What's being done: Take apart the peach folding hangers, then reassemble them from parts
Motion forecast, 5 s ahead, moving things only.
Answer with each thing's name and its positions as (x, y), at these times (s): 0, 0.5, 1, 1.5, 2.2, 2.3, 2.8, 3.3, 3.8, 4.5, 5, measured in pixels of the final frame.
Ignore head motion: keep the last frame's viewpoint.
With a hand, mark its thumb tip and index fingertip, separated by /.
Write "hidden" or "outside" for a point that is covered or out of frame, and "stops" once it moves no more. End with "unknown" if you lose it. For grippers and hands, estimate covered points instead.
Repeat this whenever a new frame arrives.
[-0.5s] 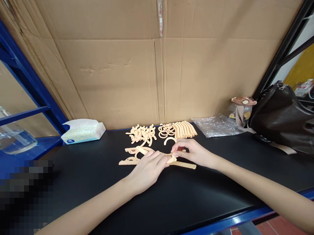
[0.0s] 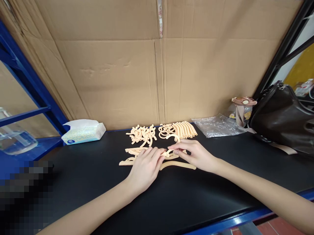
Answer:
peach hanger hook: (174, 136) (164, 136) (156, 134) (160, 139) (163, 141) (164, 141) (166, 144) stops
peach hanger arm: (165, 154) (157, 166) (150, 169) (151, 175) (149, 180) (149, 180) (149, 179) (149, 179) (149, 179) (148, 181) (152, 180)
peach hanger arm: (179, 164) (179, 164) (173, 163) (172, 165) (177, 166) stops
left hand: (163, 156)/(165, 153) (168, 154)/(163, 162) (162, 147)/(163, 145) (166, 153)/(167, 157) (169, 156)/(171, 163) (169, 157)/(171, 163) (169, 157)/(173, 160) (169, 158)/(173, 160) (170, 160)/(174, 165) (170, 164)/(172, 165) (173, 165)/(172, 169)
right hand: (175, 152)/(168, 150) (176, 154)/(169, 148) (174, 164)/(173, 163) (175, 161)/(171, 164) (173, 158)/(174, 160) (172, 161)/(176, 162) (173, 169)/(183, 169) (173, 170)/(184, 167) (173, 170)/(185, 165) (171, 170)/(182, 162) (172, 171)/(185, 165)

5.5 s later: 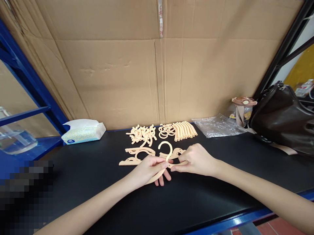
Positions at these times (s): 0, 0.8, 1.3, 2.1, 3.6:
peach hanger arm: (155, 178) (161, 176) (150, 172) (149, 171) (174, 171)
peach hanger arm: (178, 165) (178, 166) (181, 158) (170, 144) (168, 155)
left hand: (172, 162)/(173, 171) (173, 164)/(172, 176) (172, 169)/(160, 178) (170, 170)/(164, 175) (170, 174)/(171, 165)
right hand: (171, 168)/(190, 168) (171, 169)/(189, 169) (172, 169)/(181, 159) (172, 164)/(171, 157) (177, 160)/(176, 162)

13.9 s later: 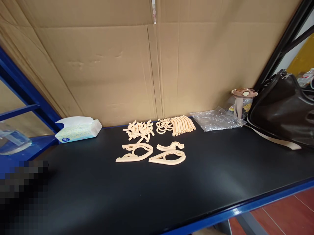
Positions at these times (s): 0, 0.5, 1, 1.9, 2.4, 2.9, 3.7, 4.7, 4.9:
peach hanger hook: (171, 154) (171, 154) (171, 154) (171, 154) (171, 154) (176, 164) (175, 164) (186, 151) (189, 152)
peach hanger arm: (169, 163) (169, 163) (169, 163) (169, 163) (169, 163) (178, 173) (177, 179) (190, 165) (196, 166)
peach hanger arm: (167, 153) (167, 153) (167, 153) (167, 153) (167, 153) (171, 160) (171, 150) (176, 140) (177, 138)

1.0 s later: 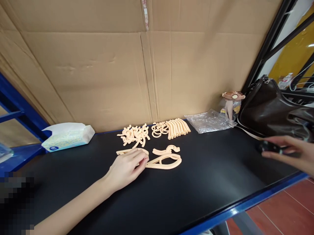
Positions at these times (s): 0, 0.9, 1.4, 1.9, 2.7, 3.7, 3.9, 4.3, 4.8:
peach hanger hook: (167, 157) (167, 157) (167, 157) (173, 168) (171, 168) (182, 155) (185, 156) (184, 155) (181, 155)
peach hanger arm: (165, 166) (165, 166) (165, 166) (175, 178) (174, 185) (187, 168) (192, 170) (190, 169) (187, 168)
peach hanger arm: (164, 157) (164, 157) (164, 157) (168, 165) (167, 155) (172, 144) (173, 142) (173, 137) (171, 146)
curved peach hanger clip piece: (163, 152) (163, 152) (163, 152) (163, 152) (163, 152) (163, 152) (163, 152) (163, 159) (160, 164)
left hand: (146, 159)/(146, 163) (155, 172)/(159, 154) (157, 165)/(161, 166) (165, 183)/(162, 182) (155, 164)/(156, 163) (153, 161)/(159, 150) (155, 164)/(161, 154) (154, 165)/(160, 161) (160, 174)/(157, 174)
right hand: (259, 146)/(264, 137) (237, 131)/(244, 128) (168, 153)/(169, 152) (171, 162)/(172, 162) (169, 157)/(171, 157) (175, 142)/(173, 145) (175, 140)/(175, 143) (175, 138)/(174, 139) (172, 146)/(168, 145)

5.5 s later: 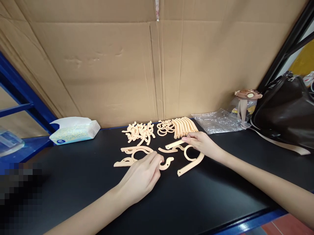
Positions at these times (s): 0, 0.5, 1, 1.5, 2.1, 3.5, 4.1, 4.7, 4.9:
peach hanger hook: (187, 151) (176, 154) (173, 158) (175, 150) (190, 140) (188, 141) (179, 151) (178, 141) (178, 140)
peach hanger arm: (192, 165) (184, 169) (178, 168) (176, 171) (183, 171) (176, 169) (178, 177) (176, 161) (176, 160)
peach hanger arm: (181, 142) (175, 143) (171, 152) (174, 151) (195, 131) (220, 147) (181, 148) (182, 137) (181, 135)
curved peach hanger clip piece: (165, 166) (163, 176) (162, 175) (163, 179) (163, 180) (159, 170) (160, 174) (156, 164) (156, 164)
left hand: (157, 164)/(161, 168) (162, 171)/(161, 176) (160, 170)/(158, 177) (167, 174)/(160, 180) (163, 175)/(158, 180) (168, 175)/(161, 173) (166, 175)/(156, 180) (163, 166)/(154, 169) (163, 167)/(154, 168)
right hand: (181, 138)/(195, 143) (178, 144)/(180, 150) (178, 163)/(179, 161) (175, 174)/(181, 171) (179, 155)/(188, 151) (176, 173)/(184, 170) (181, 179)/(190, 175) (178, 165)/(181, 163) (178, 164)/(180, 161)

